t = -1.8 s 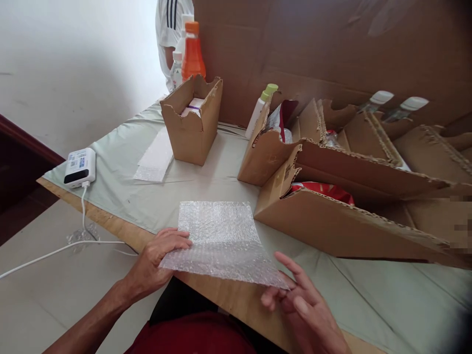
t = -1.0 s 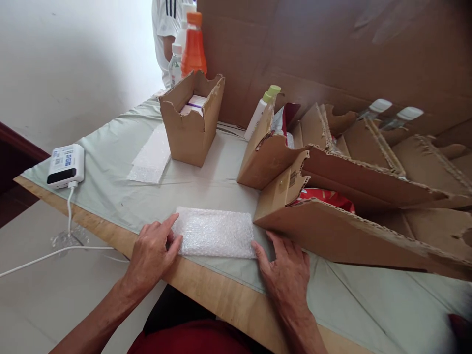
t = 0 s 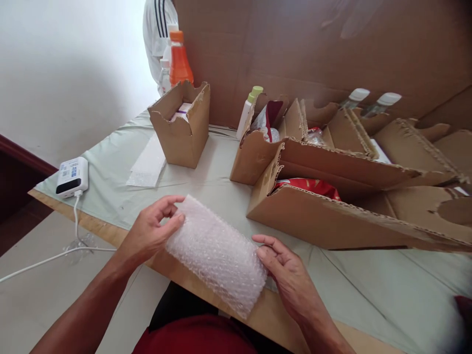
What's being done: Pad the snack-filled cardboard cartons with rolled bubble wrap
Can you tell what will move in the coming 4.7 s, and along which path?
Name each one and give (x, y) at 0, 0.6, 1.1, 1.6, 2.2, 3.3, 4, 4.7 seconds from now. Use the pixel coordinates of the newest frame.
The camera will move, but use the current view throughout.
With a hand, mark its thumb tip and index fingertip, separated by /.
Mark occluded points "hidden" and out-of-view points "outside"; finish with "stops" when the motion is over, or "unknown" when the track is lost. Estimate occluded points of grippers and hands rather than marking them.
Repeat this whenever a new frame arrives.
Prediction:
bubble wrap sheet (rollable piece): (216, 254) (212, 233) (210, 224) stops
left hand: (182, 212)/(186, 201) (206, 192)/(214, 188) (202, 190)/(206, 183) (198, 231)/(209, 229) (201, 247)/(208, 233) (197, 238)/(202, 240) (197, 237)/(199, 221) (196, 228)/(205, 218)
right hand: (259, 245)/(252, 240) (250, 273)/(242, 247) (214, 269)/(206, 246) (248, 261)/(227, 248) (231, 249)/(221, 245) (228, 238)/(225, 224) (221, 241)/(210, 234) (222, 243)/(212, 232)

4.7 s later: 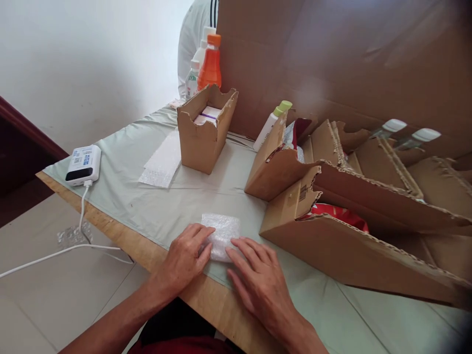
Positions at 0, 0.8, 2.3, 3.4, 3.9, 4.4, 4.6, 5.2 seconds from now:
bubble wrap sheet (rollable piece): (221, 237) (213, 279) hidden (245, 123) stops
cardboard carton with red snack bags: (355, 239) (355, 239) (355, 239) (303, 250) (270, 241) (212, 203) (221, 187) (245, 142)
left hand: (207, 241)/(217, 232) (227, 298)/(224, 274) (266, 288)/(272, 284) (247, 270)/(234, 233) (222, 286)/(208, 243) unknown
right hand: (235, 263)/(225, 250) (250, 323)/(256, 272) (380, 251)/(356, 235) (376, 330)/(361, 308) (314, 276)/(310, 255) (245, 211)/(249, 187) (244, 215)/(243, 196) (254, 211)/(250, 202)

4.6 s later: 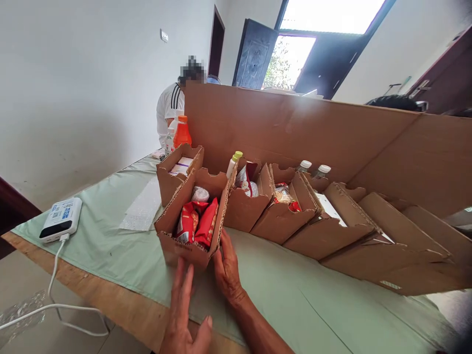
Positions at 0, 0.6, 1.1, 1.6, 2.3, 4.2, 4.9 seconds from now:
cardboard carton with red snack bags: (195, 221) (212, 182) stops
cardboard carton with white and purple packs: (179, 168) (179, 168) (179, 168) (174, 173) (227, 271) (275, 241) (275, 241)
flat bubble wrap sheet: (141, 209) (141, 209) (141, 209) (141, 209) (141, 209) (155, 228) (277, 318)
left hand: (203, 305)/(189, 261) (220, 245)/(215, 229) (215, 328)/(219, 310) (199, 306)/(210, 295) (153, 275)/(136, 243) (170, 243)/(170, 250) (230, 310)/(240, 307)
right hand: (215, 243)/(214, 226) (226, 239)/(223, 231) (207, 229)/(204, 223) (178, 180)/(175, 183) (306, 284)/(301, 255) (241, 324)/(239, 287) (326, 316)/(322, 300)

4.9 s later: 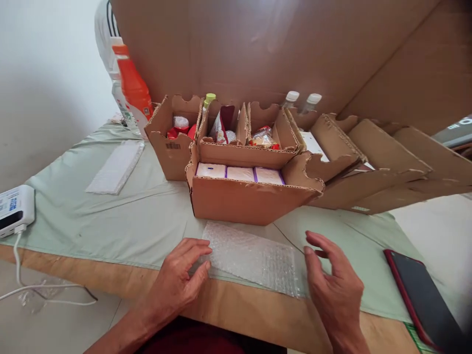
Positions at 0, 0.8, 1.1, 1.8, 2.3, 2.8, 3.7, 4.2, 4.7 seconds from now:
cardboard carton with white and purple packs: (247, 187) (247, 187) (247, 187) (247, 187) (247, 187) (247, 187) (246, 189) (231, 218) (188, 212)
flat bubble wrap sheet: (251, 258) (246, 256) (244, 257) (267, 258) (244, 167) (242, 172) (136, 119) stops
left hand: (206, 259)/(216, 255) (204, 234)/(207, 229) (207, 245)/(211, 249) (219, 268)/(233, 271) (219, 153)/(201, 187) (221, 167)/(216, 168) (211, 196)/(196, 168) (188, 242)/(171, 209) (151, 247)/(122, 221)
right hand: (299, 246)/(297, 233) (301, 264)/(300, 250) (285, 256)/(281, 254) (315, 293)/(306, 274) (288, 169)/(314, 187) (295, 164)/(289, 171) (279, 199)/(277, 184) (288, 251)/(291, 218) (229, 221)/(233, 202)

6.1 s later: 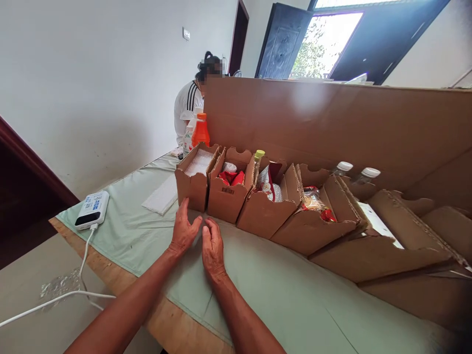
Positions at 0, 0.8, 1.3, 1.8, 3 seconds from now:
flat bubble wrap sheet: (162, 196) (162, 196) (160, 192) (150, 189) (154, 194)
left hand: (197, 217)/(191, 198) (195, 223)/(197, 217) (180, 205)/(177, 198) (172, 209)/(168, 204) (187, 238)/(185, 228)
right hand: (206, 227)/(203, 220) (204, 227)/(201, 219) (202, 226)/(201, 220) (201, 228)/(200, 221) (310, 327)/(308, 303)

